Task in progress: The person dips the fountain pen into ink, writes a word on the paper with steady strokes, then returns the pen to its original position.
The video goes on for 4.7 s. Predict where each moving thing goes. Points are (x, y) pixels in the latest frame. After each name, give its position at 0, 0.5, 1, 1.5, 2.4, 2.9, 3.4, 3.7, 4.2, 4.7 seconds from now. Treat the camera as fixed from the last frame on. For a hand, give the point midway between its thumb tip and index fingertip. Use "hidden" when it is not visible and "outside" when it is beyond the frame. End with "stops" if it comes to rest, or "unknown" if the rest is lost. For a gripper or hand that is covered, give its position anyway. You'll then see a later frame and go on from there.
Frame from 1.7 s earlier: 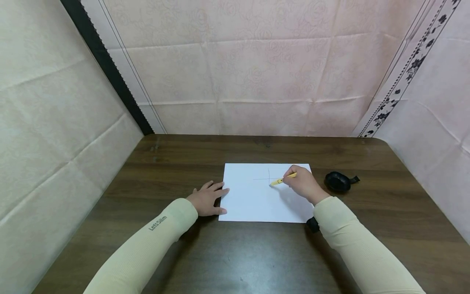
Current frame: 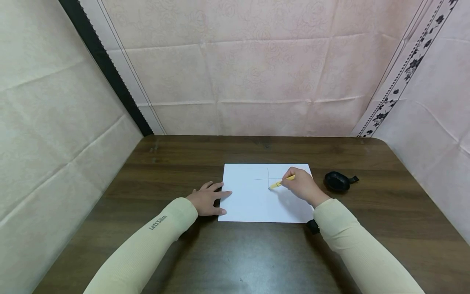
right hand: (281, 183) (281, 185) (280, 187) (279, 189) (281, 187) (285, 178) (285, 174) stops

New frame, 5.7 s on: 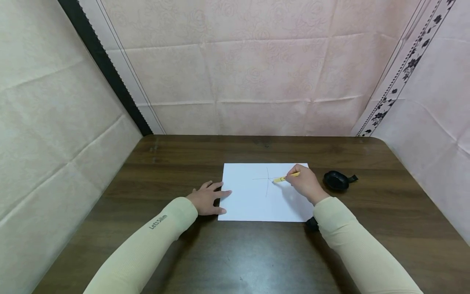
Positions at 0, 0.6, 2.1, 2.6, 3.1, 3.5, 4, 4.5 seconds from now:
yellow fountain pen: (286, 178) (288, 180) (294, 185) (296, 186) (299, 187) (301, 188) (302, 189) (309, 183)
right hand: (285, 178) (287, 180) (293, 185) (295, 186) (298, 187) (299, 188) (301, 189) (308, 183)

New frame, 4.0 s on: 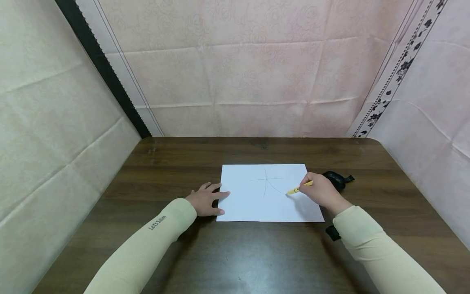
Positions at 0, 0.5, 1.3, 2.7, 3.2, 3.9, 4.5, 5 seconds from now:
yellow fountain pen: (300, 189) (306, 183) (318, 177) (345, 171) (354, 172) (361, 176) (360, 180) (360, 181)
right hand: (298, 189) (305, 183) (317, 178) (343, 170) (350, 172) (357, 176) (356, 180) (358, 182)

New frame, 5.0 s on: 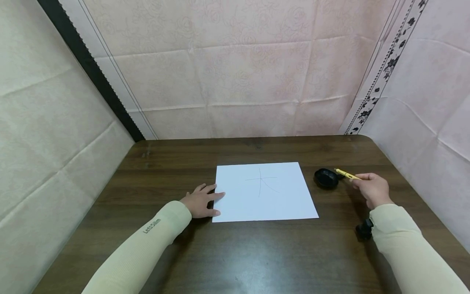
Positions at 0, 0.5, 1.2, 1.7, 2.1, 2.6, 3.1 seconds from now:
right hand: (350, 178) (352, 180) (351, 184) (350, 187) (349, 188) stops

